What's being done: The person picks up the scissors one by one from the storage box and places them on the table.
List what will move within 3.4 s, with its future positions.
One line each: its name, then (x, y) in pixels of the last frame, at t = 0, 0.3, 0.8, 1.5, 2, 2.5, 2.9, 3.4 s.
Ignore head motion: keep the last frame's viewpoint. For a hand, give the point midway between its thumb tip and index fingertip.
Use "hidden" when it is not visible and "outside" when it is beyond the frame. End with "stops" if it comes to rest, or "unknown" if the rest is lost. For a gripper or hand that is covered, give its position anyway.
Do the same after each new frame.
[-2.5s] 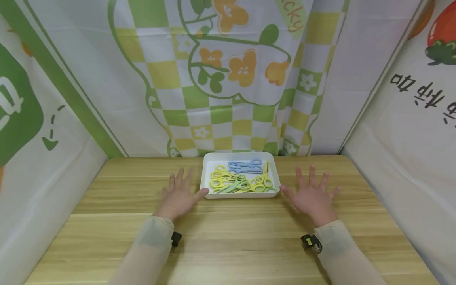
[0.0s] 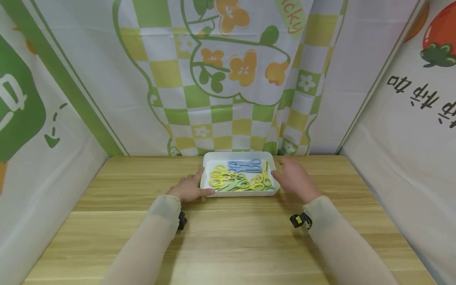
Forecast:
right hand: (267, 164) (261, 168) (250, 179) (262, 176) (261, 179) (263, 179) stops

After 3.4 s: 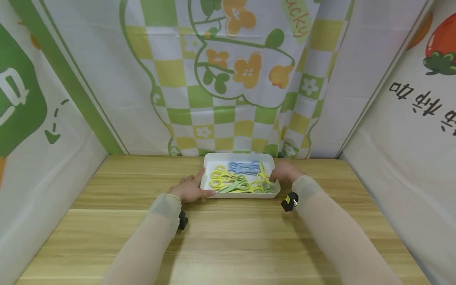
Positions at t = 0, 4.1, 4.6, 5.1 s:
yellow scissors: (264, 176) (327, 198) stops

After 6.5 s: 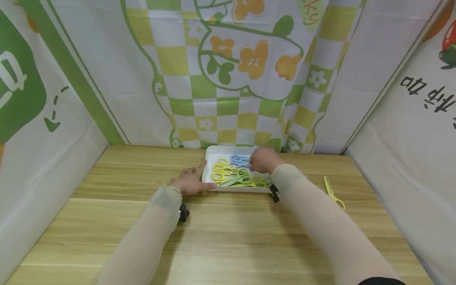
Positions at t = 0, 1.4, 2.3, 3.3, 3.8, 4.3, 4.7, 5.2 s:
light green scissors: (237, 179) (238, 179) (248, 177) (270, 170) (289, 173) (309, 175) (309, 181) (308, 189)
right hand: (246, 167) (241, 168) (258, 170) (276, 171) unknown

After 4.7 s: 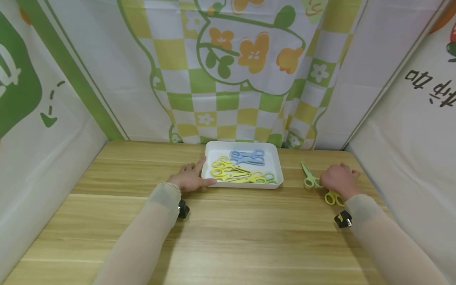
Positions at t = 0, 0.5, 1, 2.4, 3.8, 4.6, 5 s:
light green scissors: (310, 177) (309, 185) (309, 187) (313, 187) hidden (314, 180) (314, 180)
right hand: (318, 183) (313, 191) unknown

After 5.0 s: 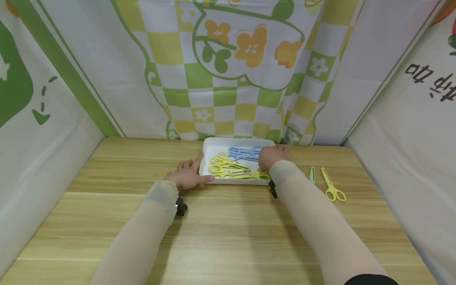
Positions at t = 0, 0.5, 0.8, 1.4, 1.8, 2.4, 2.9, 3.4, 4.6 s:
yellow scissors: (254, 175) (256, 175) (257, 175) (258, 171) (262, 164) (270, 158) (289, 155) hidden (291, 182)
right hand: (258, 164) (261, 165) (263, 165) (266, 160) (270, 156) (281, 157) (310, 151) unknown

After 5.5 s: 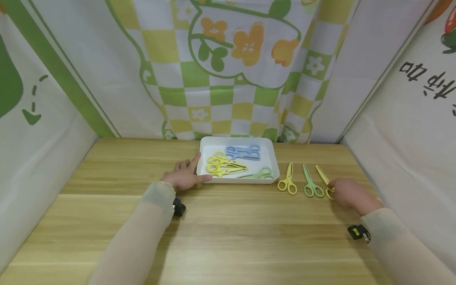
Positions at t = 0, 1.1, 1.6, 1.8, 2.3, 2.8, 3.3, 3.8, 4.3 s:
yellow scissors: hidden (322, 175) (322, 175) (322, 175) (329, 181) stops

